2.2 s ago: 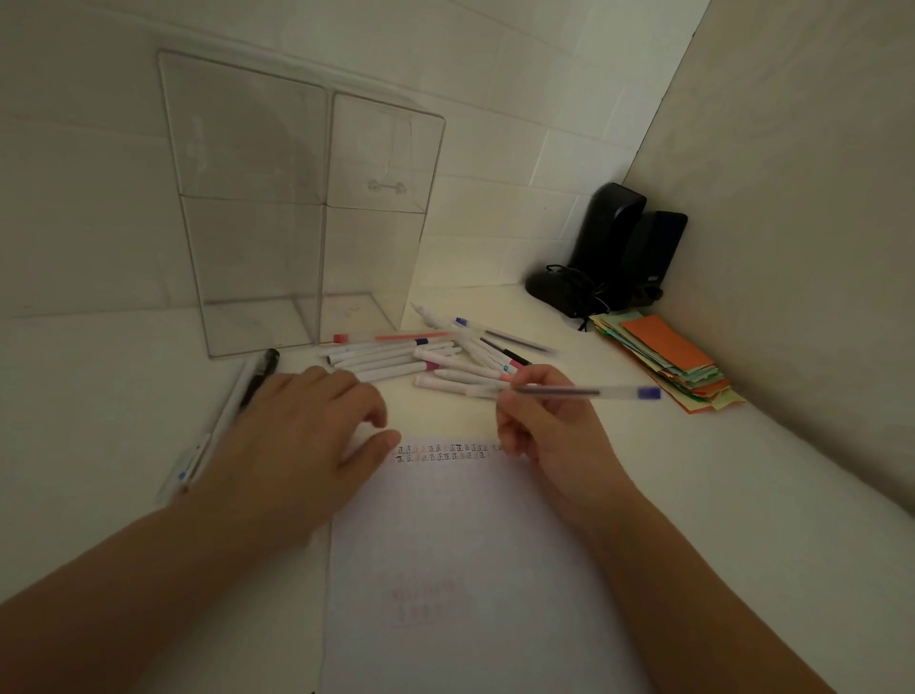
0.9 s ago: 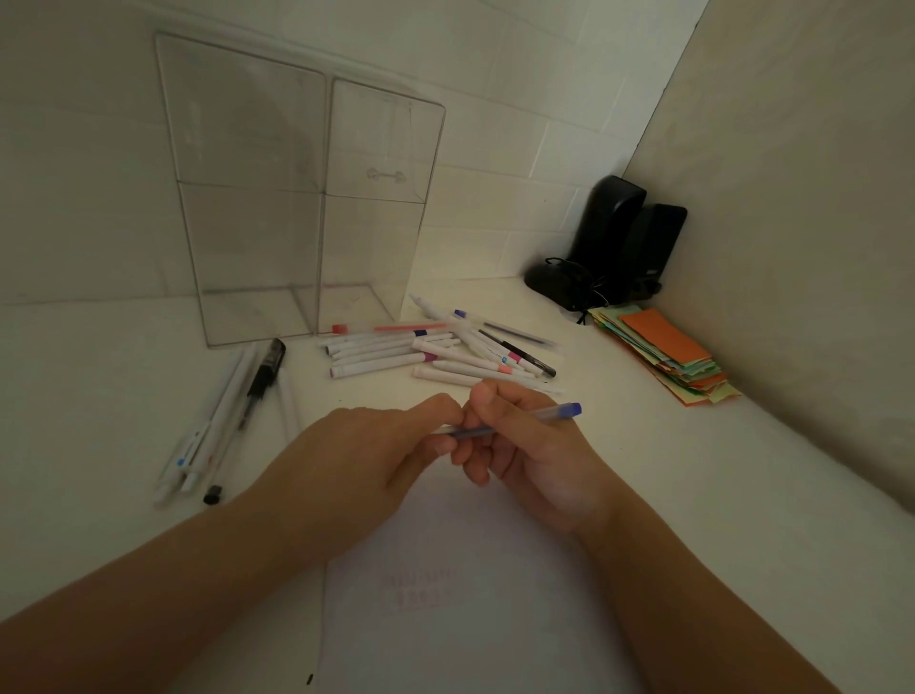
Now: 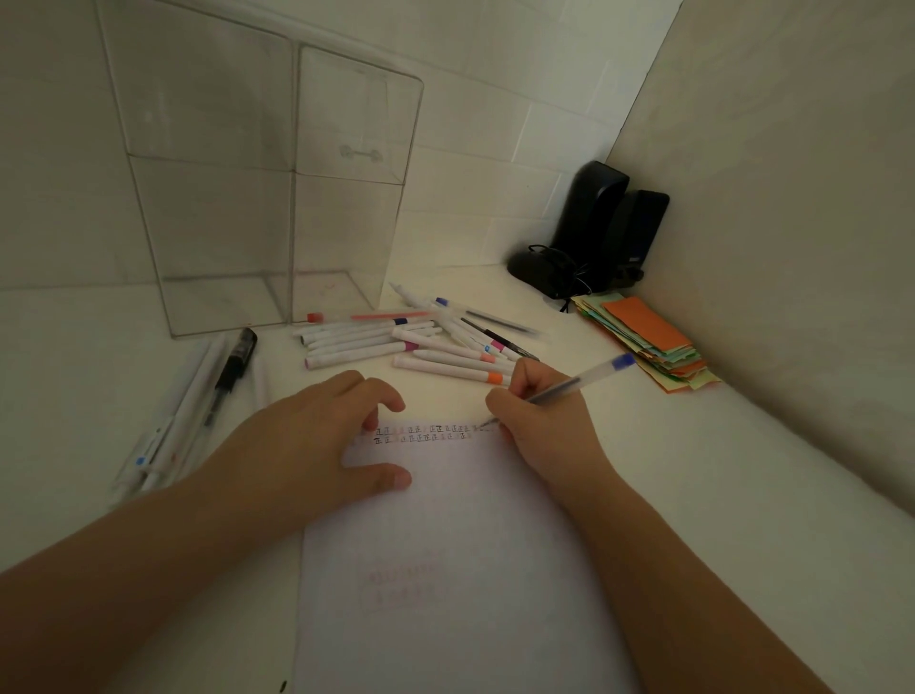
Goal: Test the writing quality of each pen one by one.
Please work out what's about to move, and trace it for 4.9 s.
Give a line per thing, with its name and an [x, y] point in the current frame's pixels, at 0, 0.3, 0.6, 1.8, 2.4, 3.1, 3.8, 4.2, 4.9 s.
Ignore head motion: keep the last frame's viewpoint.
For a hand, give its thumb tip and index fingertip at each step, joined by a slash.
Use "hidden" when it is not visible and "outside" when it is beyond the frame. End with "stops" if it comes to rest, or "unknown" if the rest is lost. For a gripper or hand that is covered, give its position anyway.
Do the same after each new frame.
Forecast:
clear pen with blue end: [558, 389] [555, 387] [552, 391] [512, 394] [474, 409] [453, 420] [401, 371] [356, 401] hidden
white pen with orange band: [457, 371] [457, 371] [457, 371] [457, 371] [457, 371] [457, 371] [457, 371] [455, 368] [528, 337]
left hand: [417, 469]/[414, 402] [412, 480]/[417, 406] [410, 482]/[416, 408] [372, 424]/[402, 380] [375, 407]/[406, 392] [389, 440]/[431, 399] [376, 392]/[409, 344] [371, 449]/[346, 465] [316, 408]/[302, 420]
right hand: [488, 396]/[505, 405] [488, 397]/[507, 407] [483, 398]/[504, 408] [475, 369]/[461, 392] [452, 397]/[453, 410] [420, 415]/[406, 416] [491, 352]/[491, 344] [473, 386]/[471, 364] [526, 342]/[511, 332]

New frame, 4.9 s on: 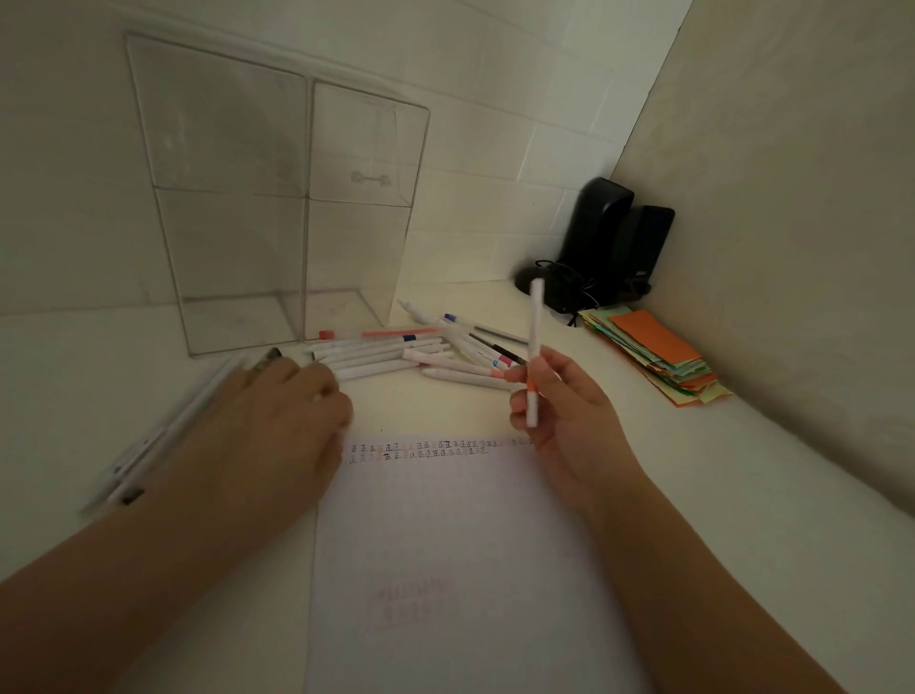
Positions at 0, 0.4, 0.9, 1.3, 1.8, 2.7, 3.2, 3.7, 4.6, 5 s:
white pen with orange band: [535, 353] [504, 373] [451, 397] [470, 430] [541, 402] [558, 411] [557, 412] [576, 401] [494, 425] [477, 433]
left hand: [327, 425]/[313, 436] [357, 413]/[353, 396] [428, 440]/[422, 430] [430, 461]/[430, 451] [422, 458]/[418, 412] [416, 473]/[421, 438] [418, 469]/[420, 438] [383, 443]/[418, 429] [417, 439]/[414, 444] [425, 449]/[421, 461]
right hand: [533, 358]/[518, 348] [499, 377]/[484, 358] [455, 388]/[468, 398] [447, 396]/[435, 438] [501, 363]/[493, 408] [507, 414]/[524, 421] [505, 414]/[522, 422] [516, 377]/[530, 392] [473, 421]/[479, 436] [463, 428]/[462, 441]

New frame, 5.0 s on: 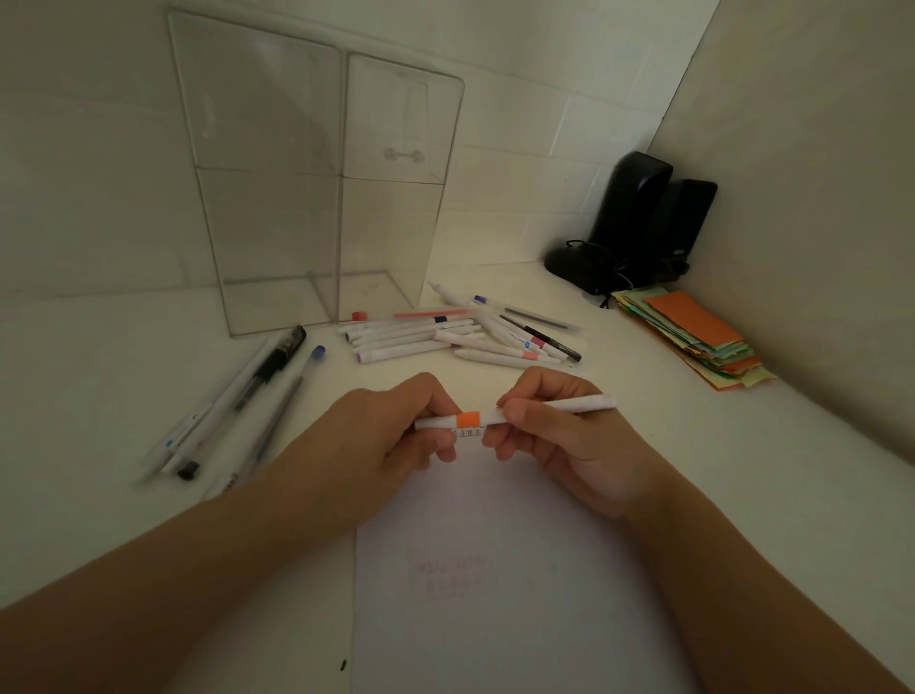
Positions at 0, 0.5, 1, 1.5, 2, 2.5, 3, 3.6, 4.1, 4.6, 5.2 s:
white pen with orange band: [515, 412] [684, 404] hidden hidden hidden hidden hidden hidden hidden hidden hidden
white click pen with black label: [508, 361] [508, 361] [508, 361] [508, 361] [508, 361] [508, 361] [525, 318] [500, 388] [592, 359] [598, 377] [589, 373]
left hand: [462, 427]/[458, 439] [490, 476]/[480, 466] unknown
right hand: [500, 407]/[500, 420] [657, 398]/[627, 402] unknown

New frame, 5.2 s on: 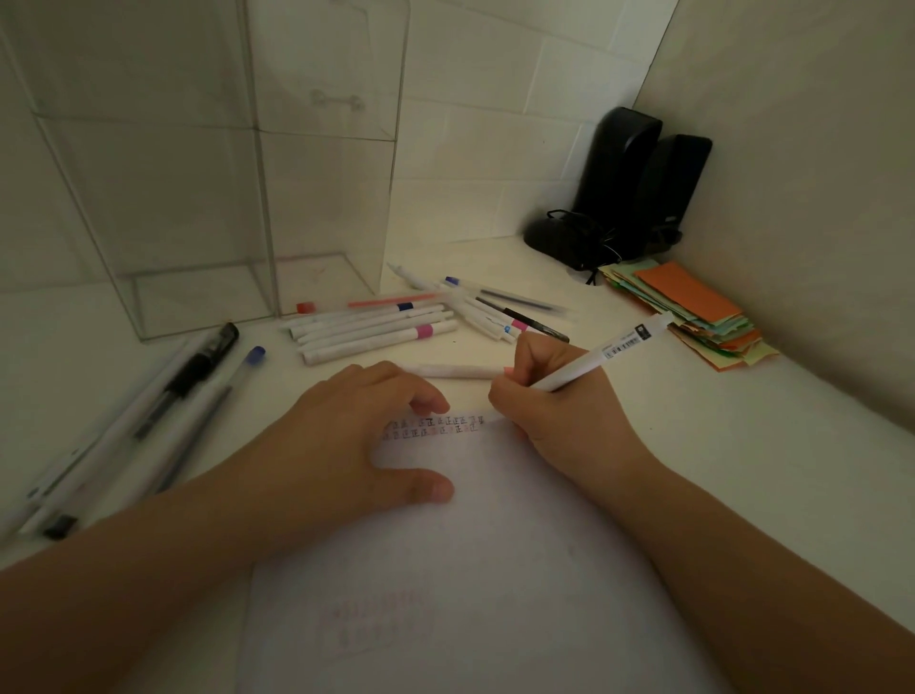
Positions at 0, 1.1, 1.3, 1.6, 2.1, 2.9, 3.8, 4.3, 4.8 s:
white click pen with black label: [579, 366] [580, 366] [600, 363] [573, 398] [492, 443] hidden [142, 451] stops
white pen with coral band: [466, 372] [466, 372] [466, 372] [466, 372] [466, 372] [475, 369] [500, 413] [565, 370] [562, 373]
left hand: [455, 503]/[462, 424] [455, 505]/[461, 426] [455, 504]/[458, 426] [475, 512]/[488, 392] [511, 548]/[529, 480] [389, 405]/[320, 409] [447, 436]/[441, 448] [446, 445]/[418, 394] [437, 445]/[402, 417]
right hand: [493, 384]/[528, 397] [490, 385]/[520, 398] [500, 360]/[522, 380] [504, 335]/[507, 378] [450, 377]/[478, 378] [495, 363]/[492, 362] [465, 379]/[444, 423] [522, 316]/[533, 377] [489, 383]/[509, 392]

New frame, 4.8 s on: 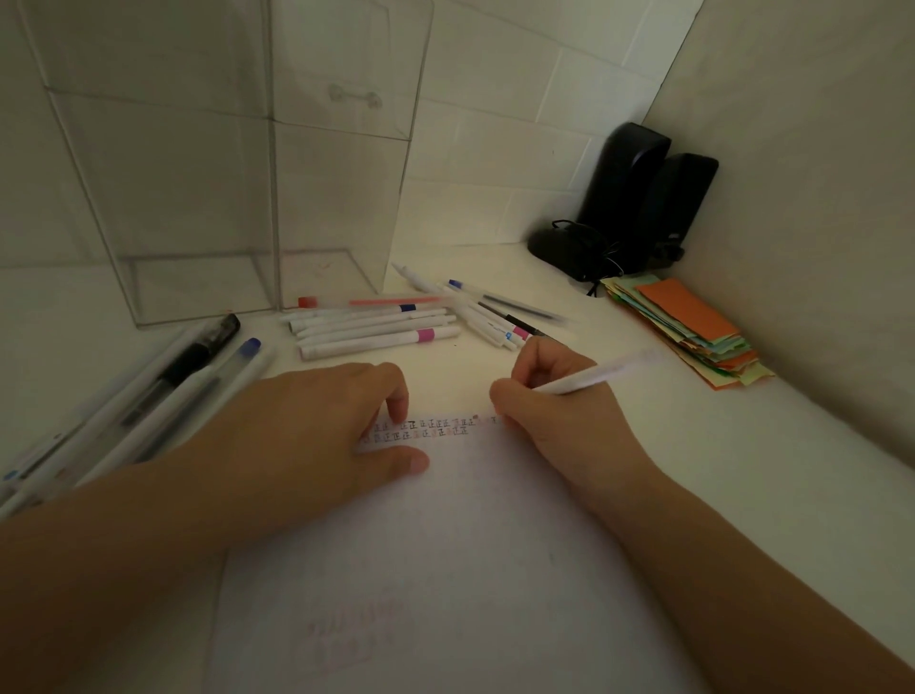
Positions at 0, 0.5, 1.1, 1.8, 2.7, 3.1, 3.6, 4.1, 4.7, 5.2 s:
white pen with coral band: [569, 384] [561, 381] [560, 387] [519, 387] [497, 399] [515, 409] hidden hidden hidden hidden
left hand: [436, 449]/[402, 419] [434, 450]/[398, 418] [436, 445]/[401, 414] [395, 383]/[436, 383] [430, 405]/[427, 412] [439, 415]/[417, 439] outside/[878, 608] unknown
right hand: [490, 389]/[510, 399] [490, 392]/[513, 405] [485, 398]/[515, 412] [523, 351]/[462, 380] [486, 387]/[483, 402] [481, 400]/[485, 410] outside unknown

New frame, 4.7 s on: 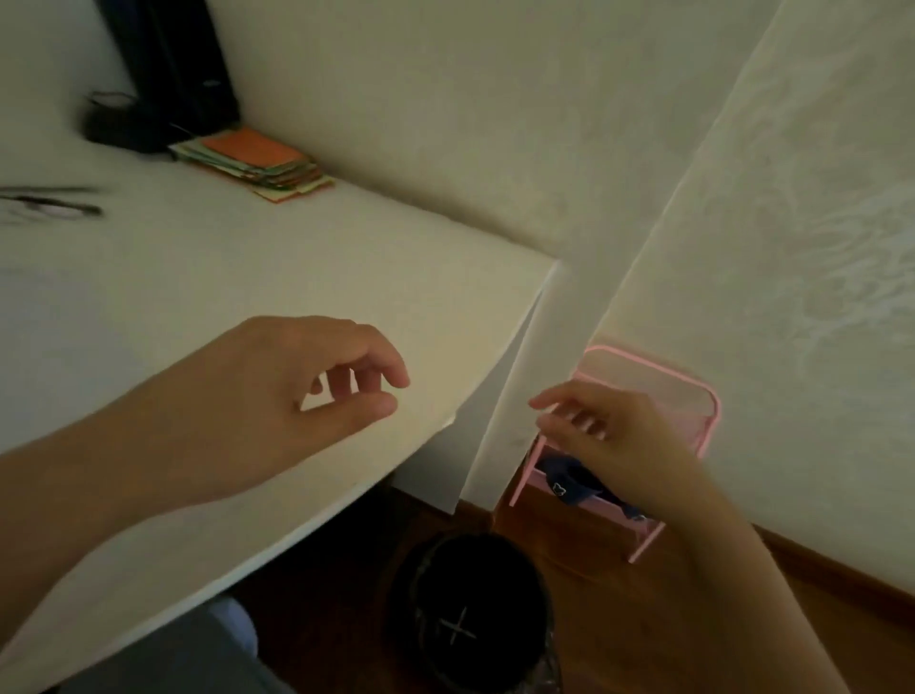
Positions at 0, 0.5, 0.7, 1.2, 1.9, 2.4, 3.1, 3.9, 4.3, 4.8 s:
left hand: [395, 411]/[409, 395] outside outside outside outside outside outside outside outside outside
right hand: [535, 416]/[524, 408] outside outside outside outside outside outside outside outside outside

